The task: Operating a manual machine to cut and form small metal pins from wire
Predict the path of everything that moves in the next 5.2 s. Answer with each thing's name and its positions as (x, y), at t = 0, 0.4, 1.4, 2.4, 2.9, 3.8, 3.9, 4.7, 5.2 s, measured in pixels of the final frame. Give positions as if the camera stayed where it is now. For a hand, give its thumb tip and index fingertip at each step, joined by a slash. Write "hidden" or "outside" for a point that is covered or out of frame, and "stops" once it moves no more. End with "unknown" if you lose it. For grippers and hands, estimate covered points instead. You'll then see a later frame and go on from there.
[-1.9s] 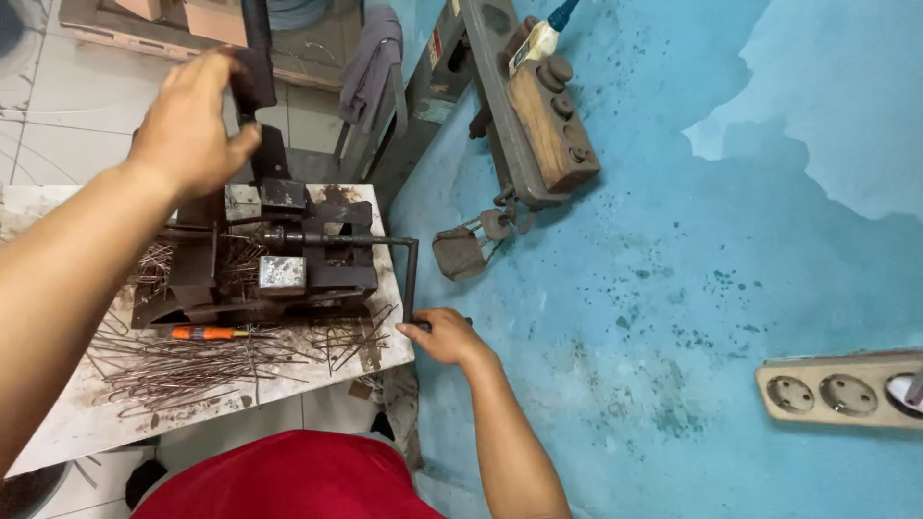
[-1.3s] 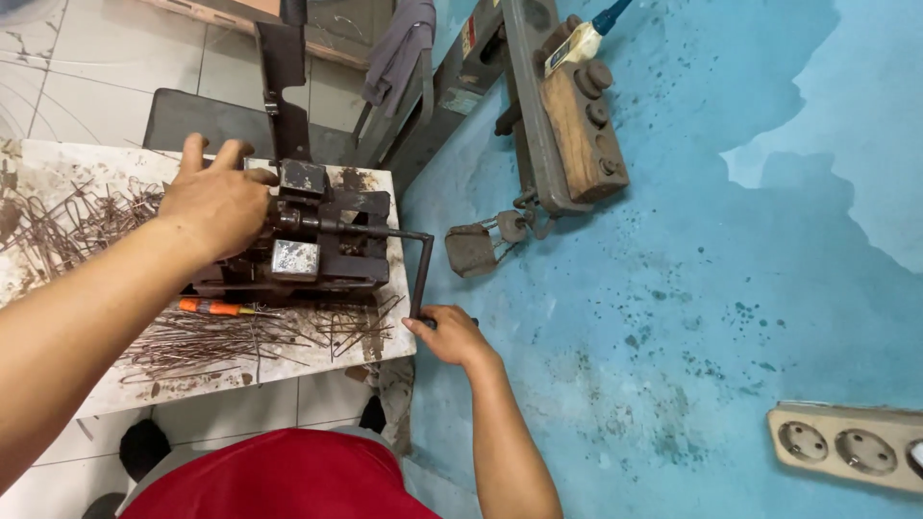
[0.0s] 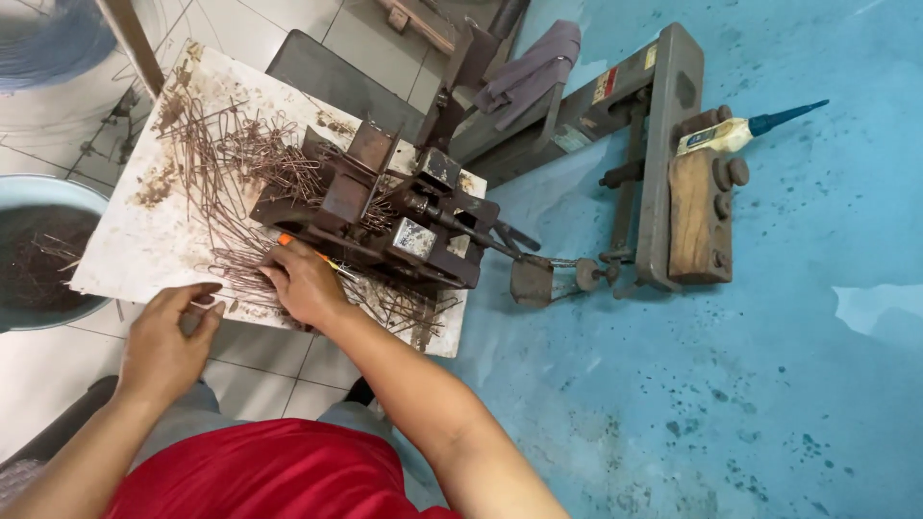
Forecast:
metal press lever with black handle: (470, 58) (470, 58) (470, 58) (470, 58) (470, 58) (470, 58) (470, 58) (422, 228) (419, 243)
metal crank handle: (508, 242) (508, 242) (508, 242) (508, 242) (496, 258) (491, 261) (488, 267) (551, 236) (483, 289)
thin bent wire piece: (238, 287) (253, 244) (414, 192) (396, 182) (406, 184) hidden hidden hidden hidden
left hand: (219, 308)/(217, 289) (245, 238)/(238, 236) (371, 216)/(366, 177) (360, 195)/(385, 176) (357, 198)/(405, 153) (475, 121)/(472, 61) (556, 31)/outside (464, 323)/(446, 316) (445, 335)/(429, 326)
right hand: (263, 267)/(266, 263) (268, 257)/(268, 245) (457, 210)/(458, 210) (483, 264)/(481, 255) (486, 262)/(499, 281) (449, 307)/(484, 267) (446, 314)/(480, 278) (590, 228)/(603, 217) (463, 339)/(465, 333)

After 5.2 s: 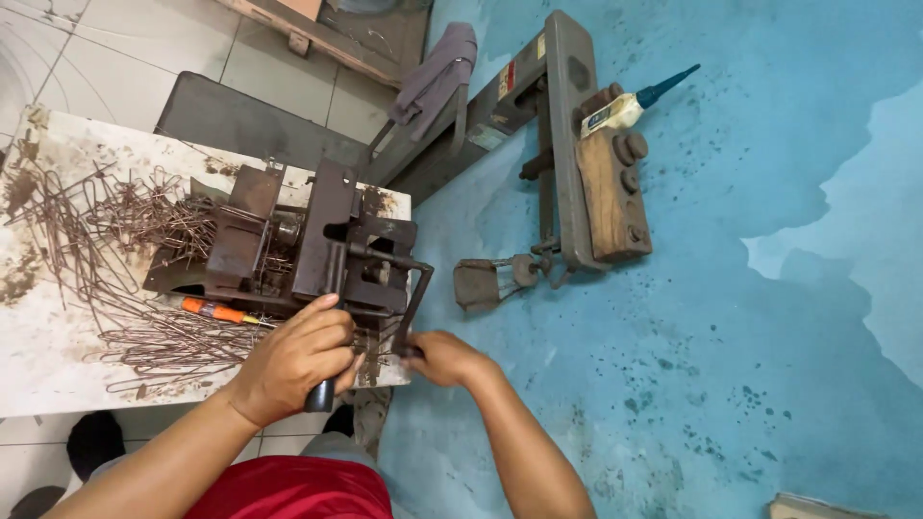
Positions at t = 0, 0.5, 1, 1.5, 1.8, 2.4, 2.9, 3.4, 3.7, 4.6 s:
metal press lever with black handle: (335, 274) (330, 274) (330, 277) (330, 276) (330, 271) (326, 257) (345, 78) (335, 87) stops
metal crank handle: (414, 306) (419, 255) (448, 220) (453, 261) (421, 255) (442, 344) (465, 372) (460, 357) (460, 359) (428, 285)
left hand: (366, 370)/(348, 363) (358, 358)/(330, 371) (361, 362)/(331, 373) (359, 361)/(330, 371) (361, 359)/(335, 367) (376, 343)/(344, 347) (365, 110)/(347, 63) (294, 248)/(260, 256) (277, 239)/(259, 254) (149, 262)/(147, 262)
right hand: (403, 363)/(406, 354) (418, 244)/(413, 238) (474, 193)/(476, 176) (502, 309)/(494, 288) (416, 246)/(417, 247) (435, 360)/(444, 405) (449, 368)/(458, 398) (442, 363)/(443, 380) (441, 361)/(438, 368) (337, 363)/(345, 343)

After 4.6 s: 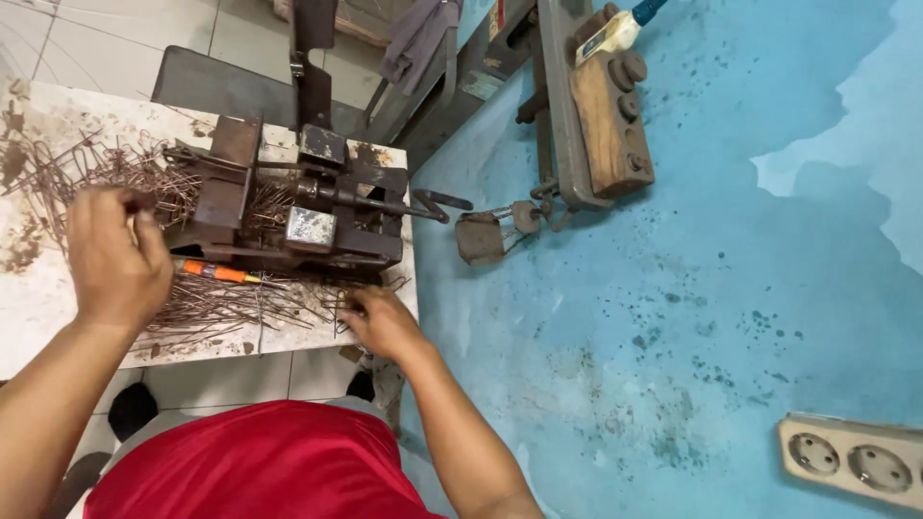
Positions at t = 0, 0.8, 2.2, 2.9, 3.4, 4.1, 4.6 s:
thin bent wire piece: hidden hidden hidden hidden (195, 306) (209, 273) (288, 189)
tangled bunch of cut wire pins: (166, 190) (168, 187) (160, 187) (133, 177) (137, 184) stops
left hand: (140, 214)/(140, 215) (258, 219)/(251, 228) (152, 180)/(166, 156) (99, 199)/(82, 186) (159, 296)/(146, 265) (148, 267)/(139, 238) (221, 213)/(213, 185)
right hand: (341, 313)/(348, 296) (198, 265)/(252, 216) (212, 249)/(243, 216) (230, 300)/(243, 282) (227, 334)/(226, 324) (276, 297)/(281, 292) (364, 203)/(368, 206)

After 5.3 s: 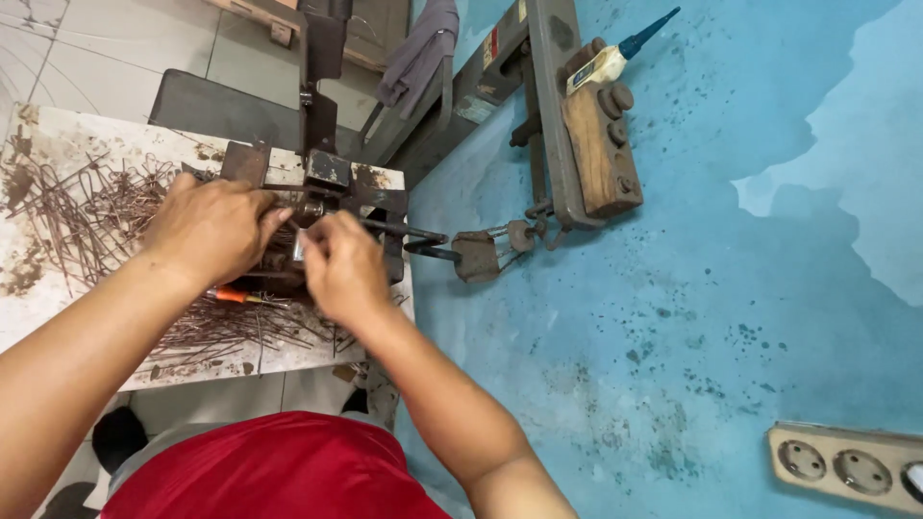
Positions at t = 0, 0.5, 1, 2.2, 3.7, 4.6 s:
metal press lever with black handle: (325, 49) (325, 49) (325, 49) (325, 49) (330, 237) (329, 240)
metal crank handle: (425, 244) (430, 252) (424, 245) (411, 258) (424, 198) (413, 278)
left hand: (292, 216)/(259, 233) (253, 208)/(273, 189) (241, 210)/(269, 188) (317, 96)/(292, 54) (361, 314)/(344, 320) (360, 312)/(335, 323)
right hand: (301, 237)/(308, 245) (440, 268)/(458, 233) (411, 249)/(421, 267) (399, 323)/(399, 295) (430, 162)/(433, 150) (408, 333)/(413, 322)

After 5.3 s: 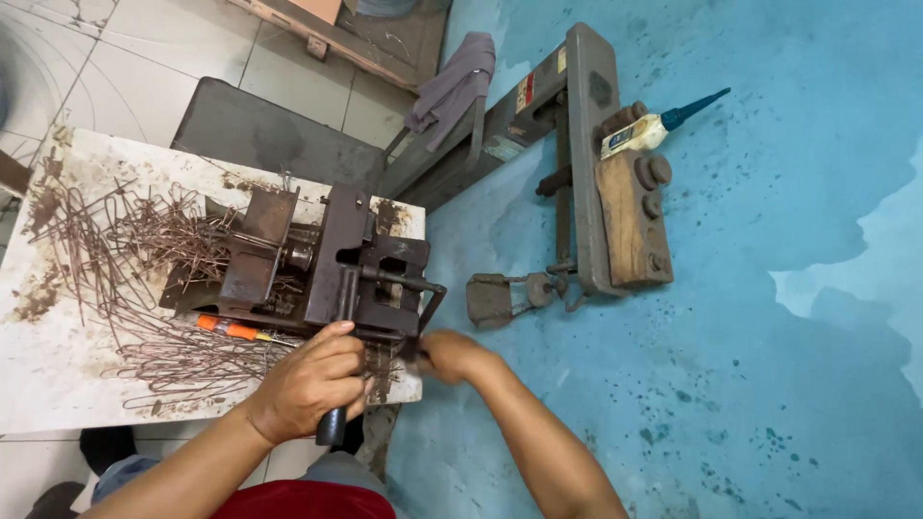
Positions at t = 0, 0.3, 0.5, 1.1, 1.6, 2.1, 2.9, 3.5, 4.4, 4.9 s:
metal press lever with black handle: (346, 294) (348, 291) (346, 289) (346, 288) (392, 108) (364, 109) stops
metal crank handle: (428, 313) (471, 290) (465, 238) (433, 335) (486, 378) (467, 358) (451, 329) stops
thin bent wire piece: hidden hidden hidden hidden hidden hidden hidden (169, 403) (292, 342) (321, 299)
left hand: (374, 382)/(345, 395) (375, 381)/(347, 392) (373, 377)/(344, 389) (376, 392)/(359, 382) (450, 133)/(398, 66) (345, 165)/(355, 114) (304, 273)/(327, 246) (124, 426)/(129, 403) (248, 327)/(248, 323) (270, 284)/(269, 275)
right hand: (409, 368)/(420, 362) (518, 317)/(510, 296) (488, 205)/(496, 189) (403, 381)/(416, 372) (462, 392)/(466, 412) (436, 385)/(446, 387) (393, 369)/(399, 362) (200, 397)/(208, 388) (349, 360)/(339, 357) (381, 317)/(387, 322)

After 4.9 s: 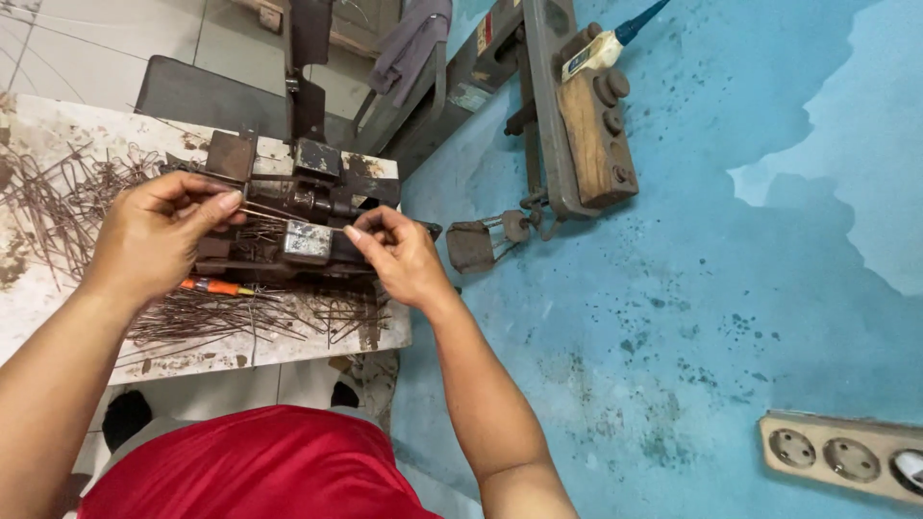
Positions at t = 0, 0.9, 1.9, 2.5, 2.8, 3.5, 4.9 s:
metal press lever with black handle: (309, 37) (309, 37) (309, 37) (309, 37) (309, 37) (309, 37) (318, 223)
metal crank handle: (433, 231) (433, 231) (428, 229) (424, 263) (416, 221) (411, 232) (427, 169)
thin bent wire piece: (288, 218) (290, 190) (274, 187) (273, 184) (277, 180) hidden hidden
left hand: (235, 204)/(233, 197) (273, 233)/(264, 173) (235, 202)/(257, 181) (235, 202)/(256, 173) (216, 213)/(265, 158) (282, 207)/(267, 137) (357, 309)/(344, 310)
right hand: (351, 232)/(358, 239) (323, 192)/(325, 195) (412, 239)/(420, 217) (414, 233)/(433, 272) (402, 233)/(402, 209) (389, 282)/(400, 241) (440, 135)/(448, 113)

